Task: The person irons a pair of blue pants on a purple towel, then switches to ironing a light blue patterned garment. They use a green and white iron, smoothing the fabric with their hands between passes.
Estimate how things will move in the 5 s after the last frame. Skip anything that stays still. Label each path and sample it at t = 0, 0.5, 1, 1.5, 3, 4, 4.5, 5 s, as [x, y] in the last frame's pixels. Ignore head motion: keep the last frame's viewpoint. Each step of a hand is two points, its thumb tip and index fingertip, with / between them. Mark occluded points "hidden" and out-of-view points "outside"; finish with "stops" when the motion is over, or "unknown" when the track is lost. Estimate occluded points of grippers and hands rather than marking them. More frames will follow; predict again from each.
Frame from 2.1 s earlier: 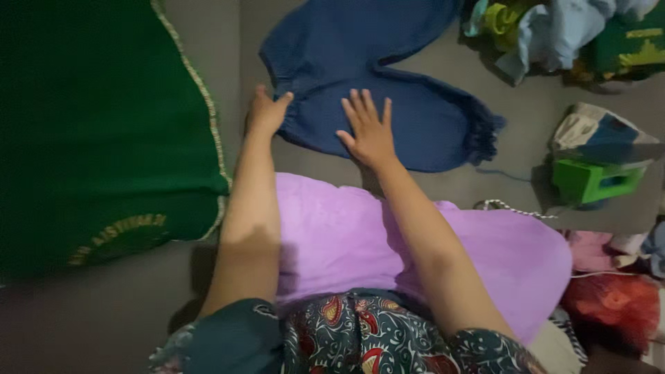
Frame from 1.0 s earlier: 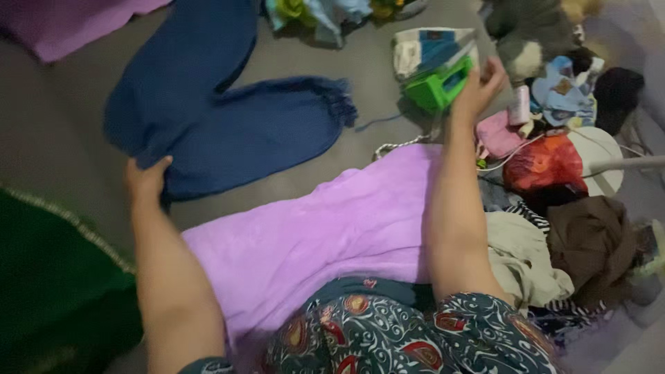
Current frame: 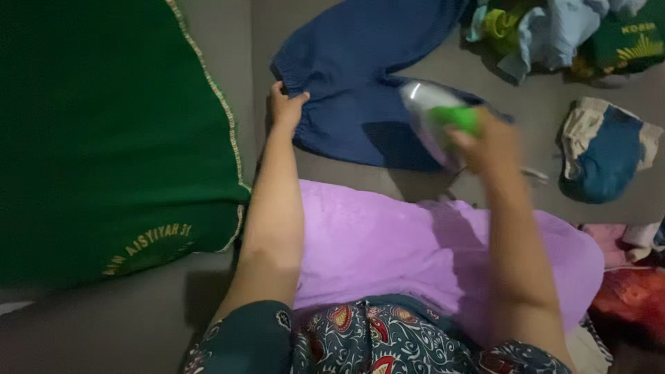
green and white iron: [445, 125] [357, 114] [401, 115] [422, 112] [436, 100] [450, 127] [382, 147] [364, 143]
left hand: [308, 95]/[279, 81] [303, 88]/[277, 72] [300, 88]/[267, 67] [378, 81]/[387, 73] [379, 66]/[382, 58] [404, 142]/[408, 101] [303, 125]/[278, 117] [302, 138]/[295, 142]
right hand: [453, 133]/[468, 125] [339, 113]/[358, 101] [383, 105]/[405, 98] [406, 106]/[429, 101] [433, 88]/[455, 86] [450, 113]/[471, 112] [367, 147]/[385, 132] [350, 140]/[367, 126]

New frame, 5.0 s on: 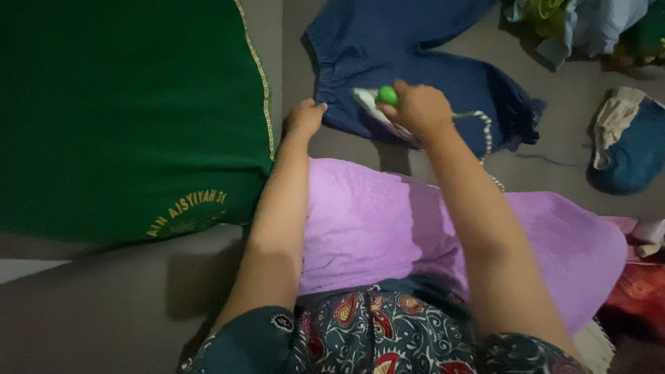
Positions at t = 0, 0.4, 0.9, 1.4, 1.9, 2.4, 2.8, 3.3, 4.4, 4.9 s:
blue denim pants: [403, 54] [403, 58] [405, 61] [411, 59] [397, 53] [401, 56] [421, 44] stops
green and white iron: [395, 112] [398, 124] [384, 117] [382, 128] [412, 132] [462, 136] [473, 124] [484, 102] [503, 102] [474, 94]
left hand: [325, 105]/[316, 109] [326, 104]/[319, 104] [325, 104]/[313, 95] [329, 102]/[318, 92] [317, 98]/[313, 97] [328, 96]/[318, 81] [416, 123]/[419, 76] [413, 128]/[417, 76] [416, 125]/[418, 71] [409, 120]/[408, 64]
right hand: [379, 109]/[399, 95] [381, 128]/[399, 111] [364, 119]/[383, 104] [362, 134]/[379, 117] [395, 125]/[417, 119] [458, 120]/[483, 124] [474, 110]/[495, 113] [485, 94]/[513, 90] [508, 89]/[535, 78] [465, 84]/[485, 77]

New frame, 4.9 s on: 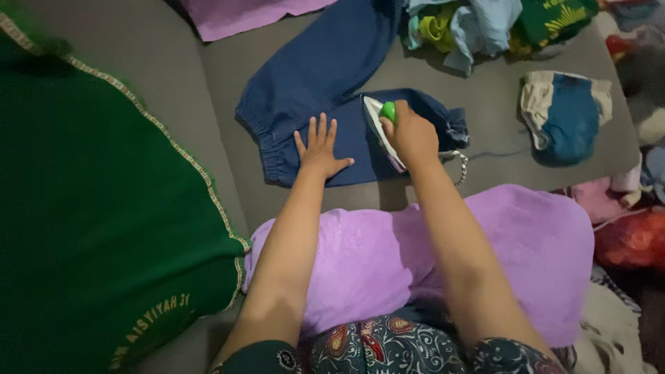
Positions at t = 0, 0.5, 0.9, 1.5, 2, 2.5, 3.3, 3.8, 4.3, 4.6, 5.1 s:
blue denim pants: [332, 104] [332, 104] [329, 103] [329, 104] [326, 105] [325, 104] [330, 105] [327, 101] [320, 107] [314, 109] [321, 120]
green and white iron: [391, 130] [378, 136] [349, 137] [314, 141] [340, 154] [320, 160] [322, 169] [380, 163] [588, 115] [555, 124] [594, 141]
left hand: [352, 165]/[333, 120] [341, 153]/[320, 124] [276, 134]/[248, 126] [275, 138]/[266, 139] [276, 140]/[264, 139] [279, 165]/[270, 156] [280, 166]/[271, 153] [278, 153]/[268, 147] [273, 147]/[258, 143] [258, 142]/[253, 143] [277, 139]/[271, 126]
right hand: [379, 125]/[394, 113] [368, 130]/[381, 116] [342, 137]/[354, 122] [305, 144]/[316, 129] [333, 157]/[342, 140] [313, 161]/[323, 144] [314, 177]/[320, 158] [366, 159]/[381, 145] [642, 97]/[614, 106] [605, 99]/[583, 102] [428, 177]/[445, 113]

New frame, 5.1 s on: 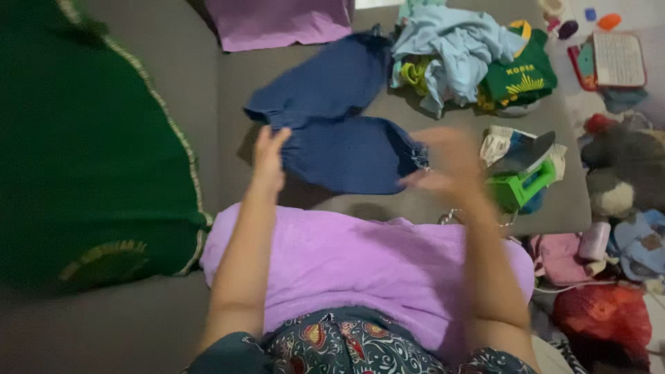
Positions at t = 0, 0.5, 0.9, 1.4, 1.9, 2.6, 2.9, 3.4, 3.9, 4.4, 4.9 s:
blue denim pants: [330, 123] [345, 109] [375, 105] [326, 105] outside outside outside outside outside outside outside
left hand: [288, 131]/[282, 121] [317, 134]/[288, 111] [296, 95]/[286, 60] [234, 73]/[221, 68] outside outside outside [228, 79]/[183, 65] [243, 111]/[211, 91] [259, 126]/[228, 107] [361, 223]/[328, 168]
right hand: [419, 182]/[440, 128] [375, 114]/[351, 91] [445, 40]/[445, 28] [465, 52]/[487, 53] outside outside outside [373, 14]/outside [214, 93]/[208, 47] [374, 165]/[386, 134] [453, 107]/[499, 57]

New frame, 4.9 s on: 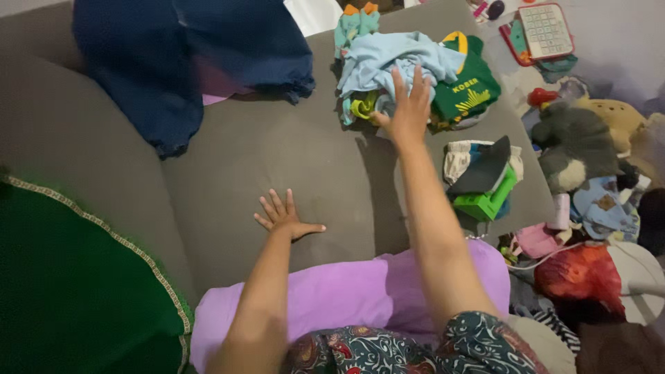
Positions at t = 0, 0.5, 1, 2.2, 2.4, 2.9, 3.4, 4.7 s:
turquoise patterned pants with orange cuffs: [355, 31] [355, 31] [355, 39] [282, 163] [283, 173] [260, 186] [295, 226] [298, 240]
light blue garment: [397, 68] [427, 61] [399, 85] stops
olive green garment: hidden hidden [343, 99] [343, 99] [343, 99] [343, 99] [343, 99] [388, 92]
left hand: [325, 232]/[286, 190] [326, 231]/[289, 190] [326, 227]/[290, 188] [314, 234]/[292, 195] [317, 243]/[298, 206] [270, 212]/[218, 185] [272, 218]/[279, 190] [254, 216]/[252, 211]
right hand: [374, 117]/[394, 72] [460, 66]/[467, 55] [346, 114]/[340, 95] [289, 211]/[285, 192] [313, 218]/[301, 204] [285, 201]/[287, 189] [281, 199]/[271, 197] [397, 90]/[413, 57]

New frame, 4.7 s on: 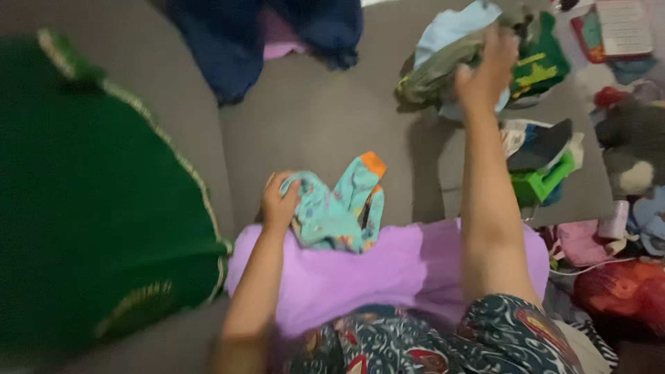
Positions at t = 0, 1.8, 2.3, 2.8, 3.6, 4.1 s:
turquoise patterned pants with orange cuffs: [335, 210] [379, 141] [368, 140] [365, 141] [374, 153] [374, 155]
left hand: [296, 181]/[294, 176] [438, 219]/[447, 196] [264, 187]/[247, 178] [253, 181]/[246, 180] [265, 210]/[241, 194] [321, 219]/[319, 193]

